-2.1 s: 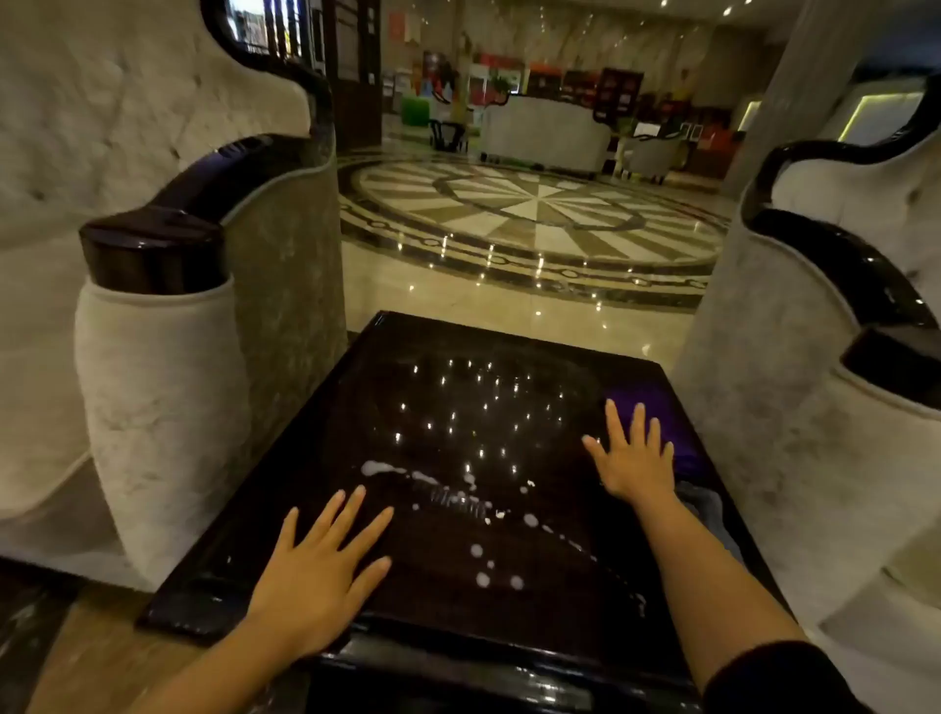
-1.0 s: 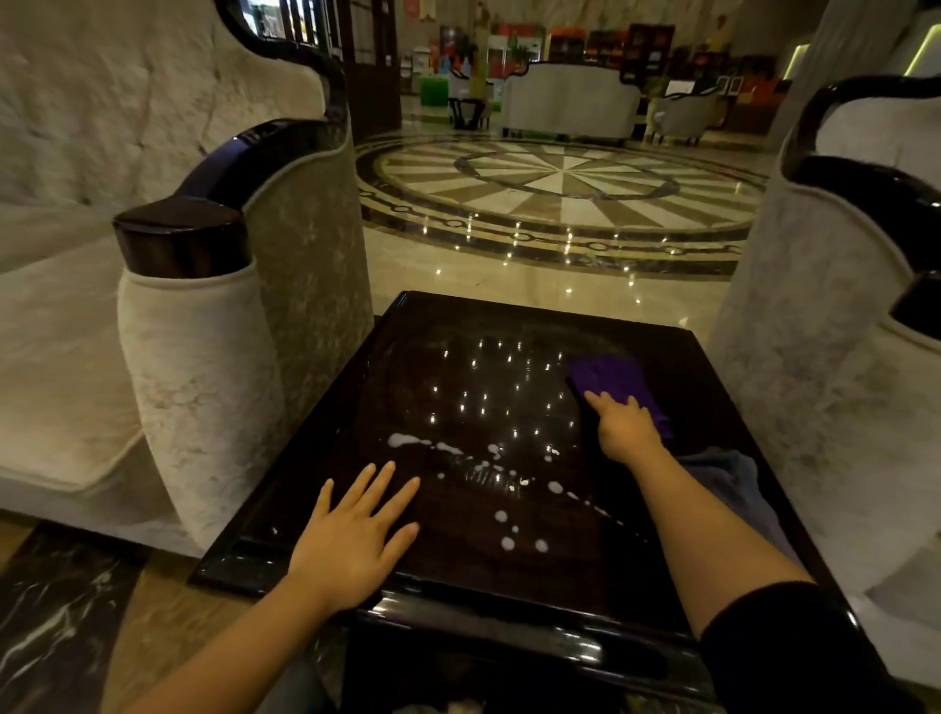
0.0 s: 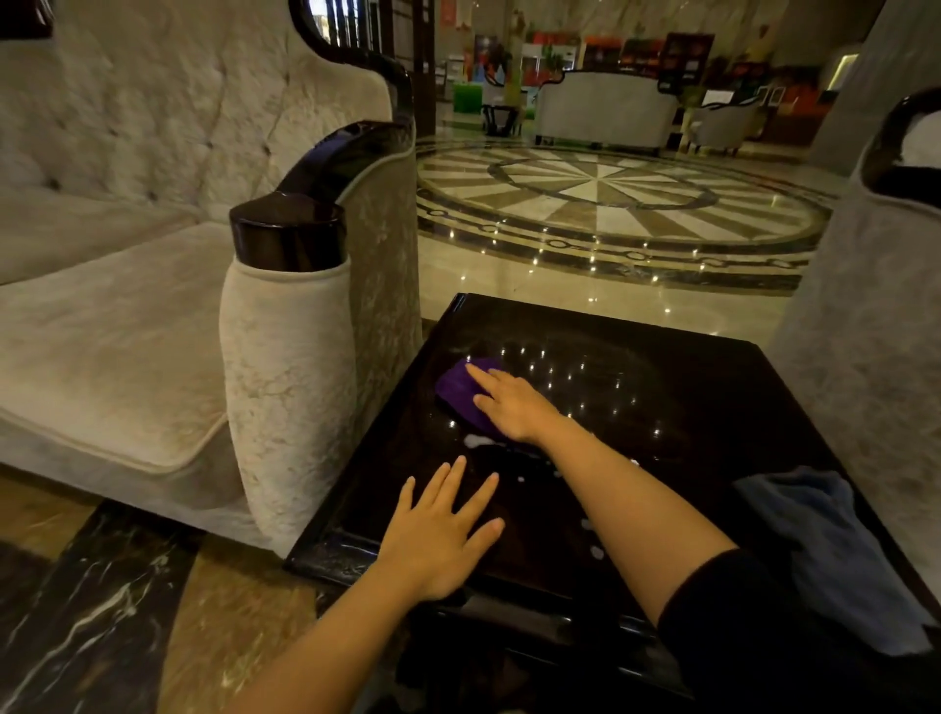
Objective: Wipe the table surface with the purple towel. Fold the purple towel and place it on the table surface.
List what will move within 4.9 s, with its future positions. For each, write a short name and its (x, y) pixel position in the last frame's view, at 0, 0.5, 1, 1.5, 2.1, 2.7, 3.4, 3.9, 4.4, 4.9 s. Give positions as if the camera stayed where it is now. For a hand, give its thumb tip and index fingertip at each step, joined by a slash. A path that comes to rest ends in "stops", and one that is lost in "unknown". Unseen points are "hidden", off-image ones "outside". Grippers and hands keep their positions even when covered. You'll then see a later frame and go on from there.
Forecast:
purple towel: (468, 390) (462, 392) (472, 439) (538, 549) (676, 548) (687, 515) (653, 456) (559, 530) (539, 682) (598, 668)
left hand: (497, 519)/(494, 467) (428, 498)/(406, 448) (429, 504)/(407, 452) (424, 504)/(402, 452) (475, 465)/(466, 424) (455, 452)/(446, 415) (476, 472)/(467, 431) (473, 475)/(464, 436) (472, 471)/(463, 434) (562, 643)/(581, 578)
right hand: (475, 395)/(469, 365) (459, 396)/(452, 376) (478, 446)/(457, 433) (539, 561)/(516, 528) (680, 520)/(662, 488) (695, 489)/(708, 469) (654, 433)/(651, 419) (557, 515)/(534, 497) (556, 690)/(523, 662) (573, 618)/(554, 559)

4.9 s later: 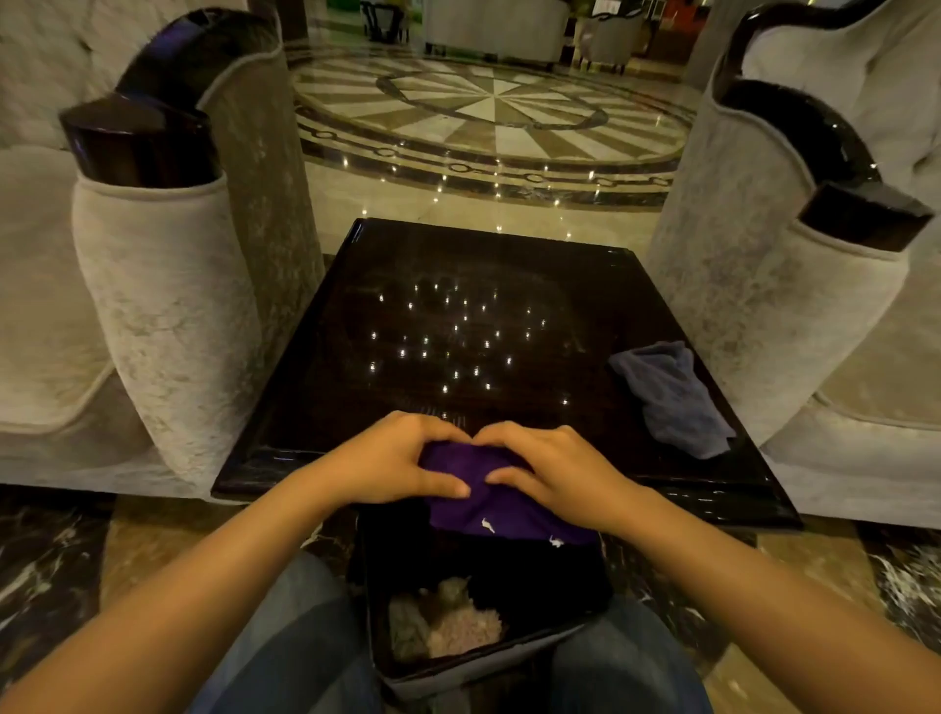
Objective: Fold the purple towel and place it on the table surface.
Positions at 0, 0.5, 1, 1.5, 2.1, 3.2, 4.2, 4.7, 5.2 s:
purple towel: (500, 496) (518, 488) (520, 449) (504, 473) (505, 483) (520, 449) (501, 400) (497, 395) (497, 370)
left hand: (474, 490)/(487, 443) (479, 453)/(492, 431) (458, 394)/(470, 400) (461, 416)/(453, 417) (465, 418)/(448, 430) (470, 337)/(465, 333) (456, 387)/(447, 373) (471, 441)/(473, 412) (460, 328)/(452, 313)
right hand: (481, 470)/(463, 431) (531, 467)/(531, 442) (563, 397)/(561, 395) (536, 413)/(536, 407) (544, 422)/(546, 416) (566, 350)/(567, 344) (540, 391)/(548, 383) (539, 440)/(522, 410) (535, 349)/(528, 325)

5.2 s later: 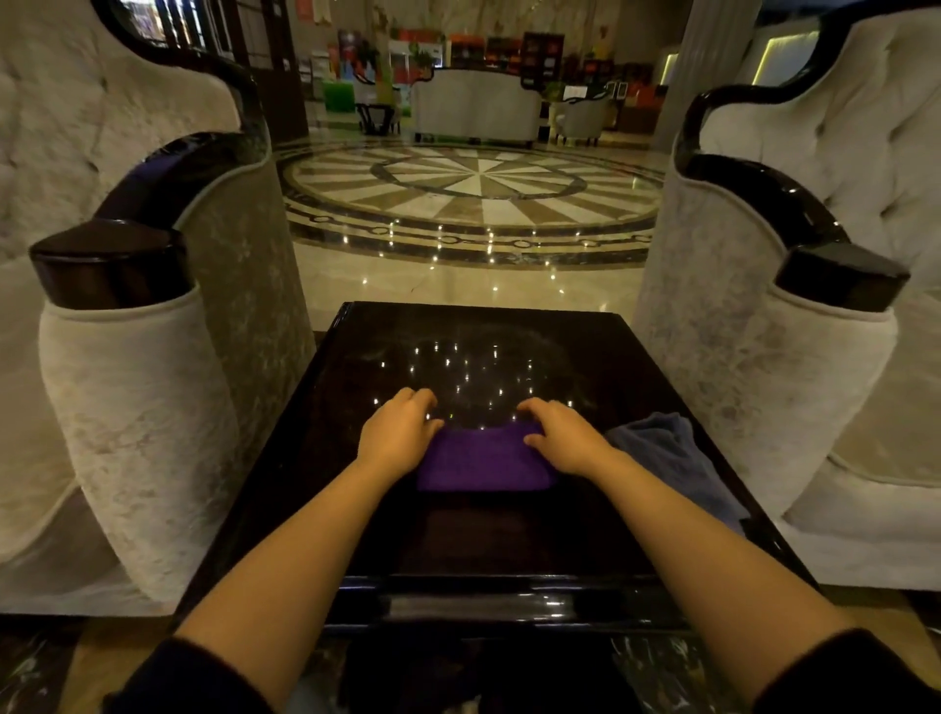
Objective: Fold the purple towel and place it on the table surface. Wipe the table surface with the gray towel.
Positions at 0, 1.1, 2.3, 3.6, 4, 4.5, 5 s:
purple towel: (485, 458) (530, 435) (619, 378) stops
gray towel: (679, 464) (679, 464) (680, 487) (410, 446) (399, 526) (503, 548) (657, 495)
left hand: (442, 417)/(434, 401) (381, 469)/(380, 432) (380, 468)/(378, 432) (346, 479)/(346, 445) stops
right hand: (523, 432)/(515, 405) (526, 435)/(514, 417) (634, 434)/(642, 393) (395, 446)/(387, 411) (396, 539)/(362, 507) (504, 536)/(466, 509) (625, 474)/(631, 439)

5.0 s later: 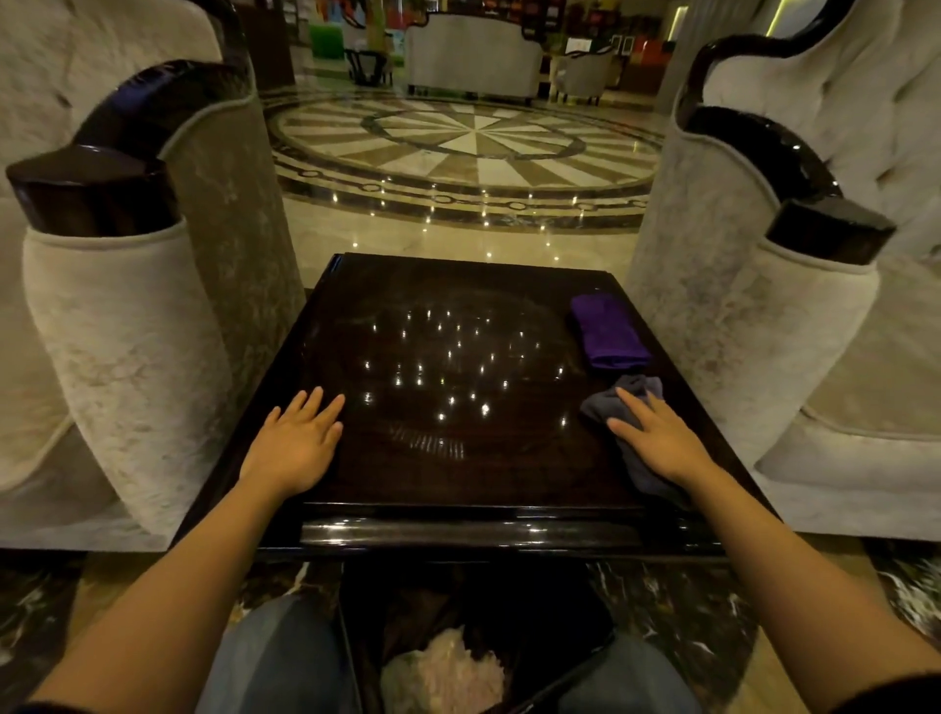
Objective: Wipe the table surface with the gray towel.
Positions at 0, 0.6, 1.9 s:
gray towel: (637, 433) (488, 431) (645, 425)
right hand: (608, 420)/(616, 389) (452, 434)/(448, 390) (602, 408)/(615, 380)

